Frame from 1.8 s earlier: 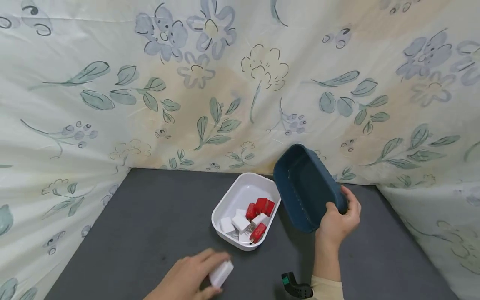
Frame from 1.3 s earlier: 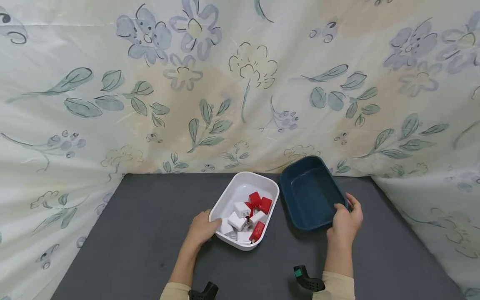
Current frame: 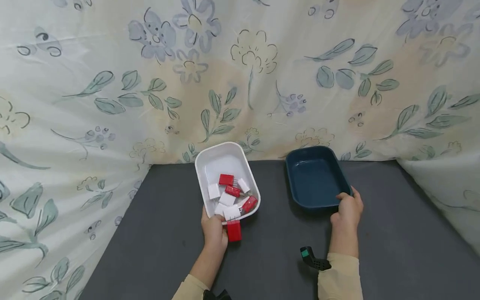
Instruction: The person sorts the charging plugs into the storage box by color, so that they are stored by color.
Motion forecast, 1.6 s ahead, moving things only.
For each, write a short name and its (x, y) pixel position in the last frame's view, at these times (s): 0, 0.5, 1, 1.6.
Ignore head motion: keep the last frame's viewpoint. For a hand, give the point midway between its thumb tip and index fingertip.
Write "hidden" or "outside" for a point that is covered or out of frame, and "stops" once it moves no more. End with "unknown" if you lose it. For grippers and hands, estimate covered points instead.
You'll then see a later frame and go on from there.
white storage box: (227, 182) (230, 193) (233, 190) (251, 197)
red charging plug: hidden hidden (237, 229) (245, 235)
left hand: (217, 208) (200, 204) (201, 205) (217, 216)

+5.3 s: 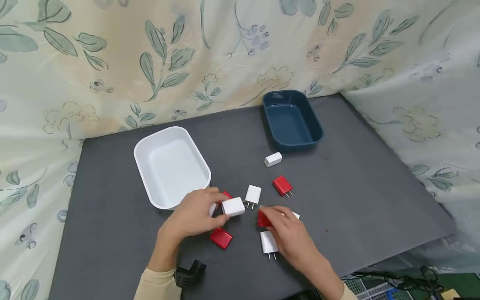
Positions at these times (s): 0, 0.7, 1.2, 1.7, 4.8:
red charging plug: (264, 218) (252, 233) stops
white charging plug: (295, 216) (286, 222) (287, 217) (283, 217) (264, 203)
white charging plug: (233, 207) (247, 208) (260, 255) (250, 239) (240, 253)
left hand: (233, 214) (264, 211) (266, 258) (250, 237) unknown
right hand: (266, 218) (281, 226) (287, 243) (276, 238) (241, 251)

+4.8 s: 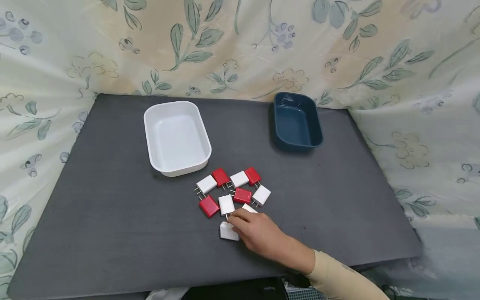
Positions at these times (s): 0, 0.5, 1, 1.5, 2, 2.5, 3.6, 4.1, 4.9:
white storage box: (177, 137) (177, 137) (177, 137) (177, 137) (177, 137) (178, 138) (212, 119) stops
dark blue storage box: (297, 122) (297, 122) (297, 122) (297, 122) (297, 122) (301, 124) (259, 123) (262, 118) (262, 118)
red charging plug: (209, 206) (209, 206) (204, 205) (213, 204) (210, 197) (208, 200) (208, 200) (215, 199) (227, 197)
red charging plug: (242, 196) (242, 196) (242, 196) (248, 196) (240, 189) (239, 192) (239, 192) (239, 192) (249, 186)
red charging plug: (253, 175) (253, 175) (253, 175) (250, 171) (239, 157) (246, 143) stops
white charging plug: (239, 179) (239, 179) (239, 179) (238, 180) (228, 177) (229, 178) (229, 178) (229, 178) (239, 169)
white charging plug: (227, 204) (227, 204) (227, 204) (227, 204) (222, 198) (223, 200) (223, 200) (223, 200) (237, 192)
white charging plug: (249, 210) (249, 210) (249, 210) (249, 210) (249, 210) (249, 210) (249, 210) (249, 210) (253, 201)
white charging plug: (229, 231) (233, 245) (190, 222) (205, 216) (207, 212) (206, 215) (206, 215) (206, 215) (224, 208)
right hand: (232, 228) (234, 248) (210, 218) (251, 203) (243, 191) (324, 125) (273, 134) (268, 147) (249, 195)

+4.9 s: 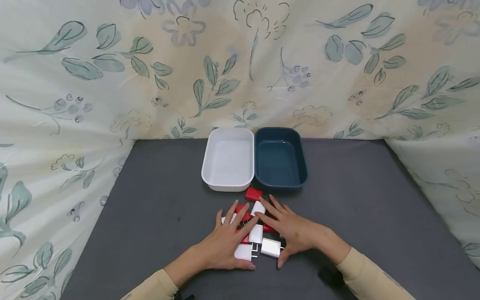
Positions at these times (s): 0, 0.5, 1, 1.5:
red charging plug: (245, 239) (242, 239) (242, 239) (235, 229)
left hand: (259, 243) (266, 216) (263, 213) (282, 253)
right hand: (268, 239) (291, 189) (295, 180) (296, 182)

